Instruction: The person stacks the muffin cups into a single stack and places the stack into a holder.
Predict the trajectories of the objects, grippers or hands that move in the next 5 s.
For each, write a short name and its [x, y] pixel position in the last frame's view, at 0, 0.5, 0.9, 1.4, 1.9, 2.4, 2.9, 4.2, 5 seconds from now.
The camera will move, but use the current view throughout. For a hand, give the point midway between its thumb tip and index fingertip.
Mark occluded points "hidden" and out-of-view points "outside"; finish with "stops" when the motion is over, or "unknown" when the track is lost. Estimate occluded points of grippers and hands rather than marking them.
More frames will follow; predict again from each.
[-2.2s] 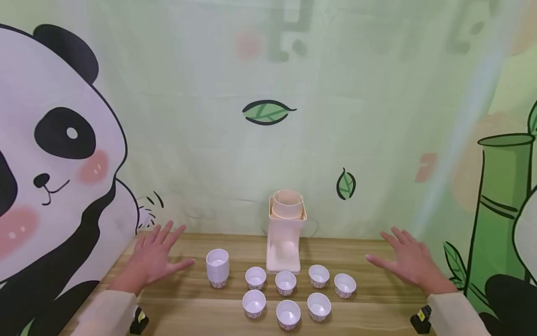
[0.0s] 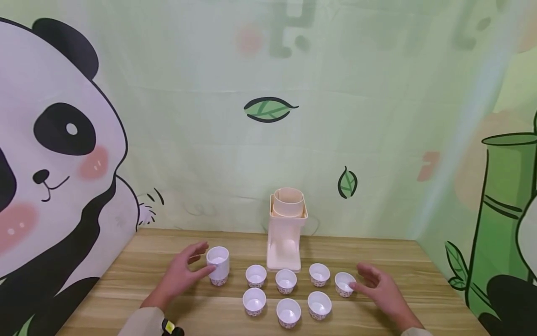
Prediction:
white patterned muffin cup: [345, 284] [345, 284] [345, 284] [345, 284] [345, 283] [346, 283] [344, 279] [322, 270] [309, 267]
right hand: [344, 265] [341, 268] [338, 269] [335, 271] [334, 272] [333, 272] [333, 267] [314, 260] [300, 258]

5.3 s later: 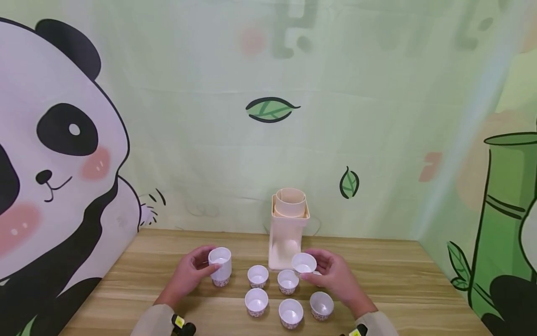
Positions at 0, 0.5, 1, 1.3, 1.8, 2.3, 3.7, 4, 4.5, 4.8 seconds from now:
white patterned muffin cup: [304, 265] [291, 262] [281, 260] [275, 260] [266, 257] [256, 254] [230, 248] [226, 248] stops
right hand: [296, 256] [284, 253] [276, 251] [271, 251] [262, 249] [254, 246] [229, 240] [226, 240] stops

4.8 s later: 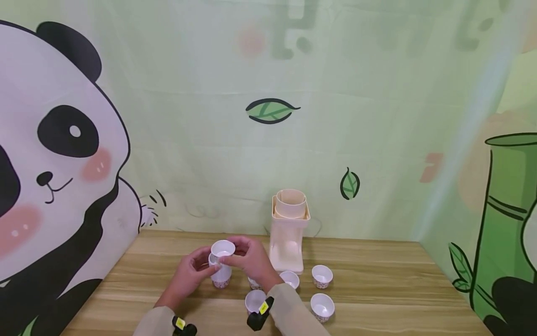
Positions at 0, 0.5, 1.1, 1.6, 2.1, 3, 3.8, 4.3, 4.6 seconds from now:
right hand: [223, 242] [221, 241] [221, 246] [222, 247] [221, 247] [225, 248] [249, 248] [275, 253] [287, 259]

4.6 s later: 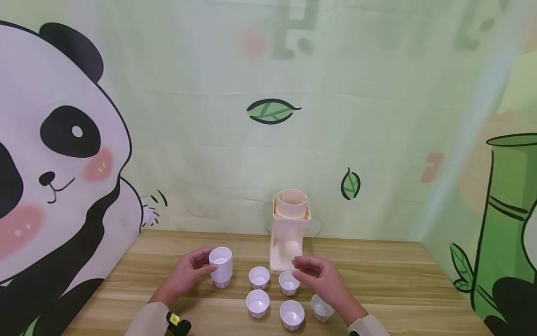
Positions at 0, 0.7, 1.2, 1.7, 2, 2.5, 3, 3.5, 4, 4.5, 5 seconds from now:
white patterned muffin cup: [321, 308] [321, 308] [321, 308] [321, 308] [323, 306] [323, 306] [323, 305] [323, 306] [323, 304] [325, 303] [324, 297]
right hand: [288, 259] [310, 274] [313, 285] [313, 290] [312, 291] [312, 292] [313, 292] [312, 292] [312, 292] [315, 290] [314, 285]

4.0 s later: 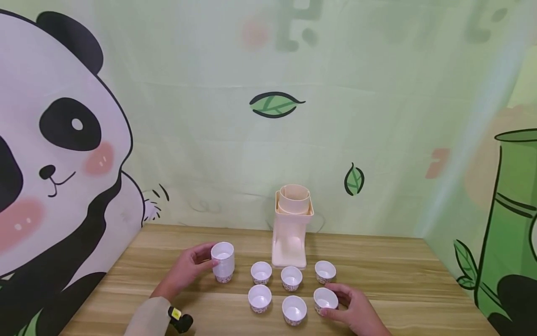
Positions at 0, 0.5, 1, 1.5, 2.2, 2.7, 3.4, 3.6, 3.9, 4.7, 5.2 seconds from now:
white patterned muffin cup: [326, 301] [327, 299] [327, 293] [324, 287] [311, 275] [298, 270] [275, 263] [268, 262] [257, 259] [237, 245] [228, 244]
right hand: [314, 288] [317, 286] [316, 281] [314, 274] [303, 264] [291, 260] [271, 253] [264, 252] [254, 250] [236, 238] [227, 236]

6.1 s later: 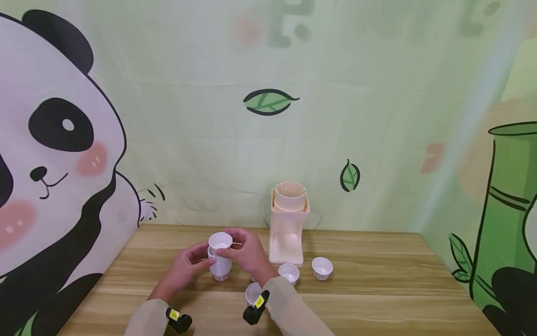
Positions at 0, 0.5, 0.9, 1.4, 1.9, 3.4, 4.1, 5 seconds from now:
right hand: [221, 234] [220, 238] [220, 239] [220, 241] [218, 243] [229, 241] [248, 245] [268, 259]

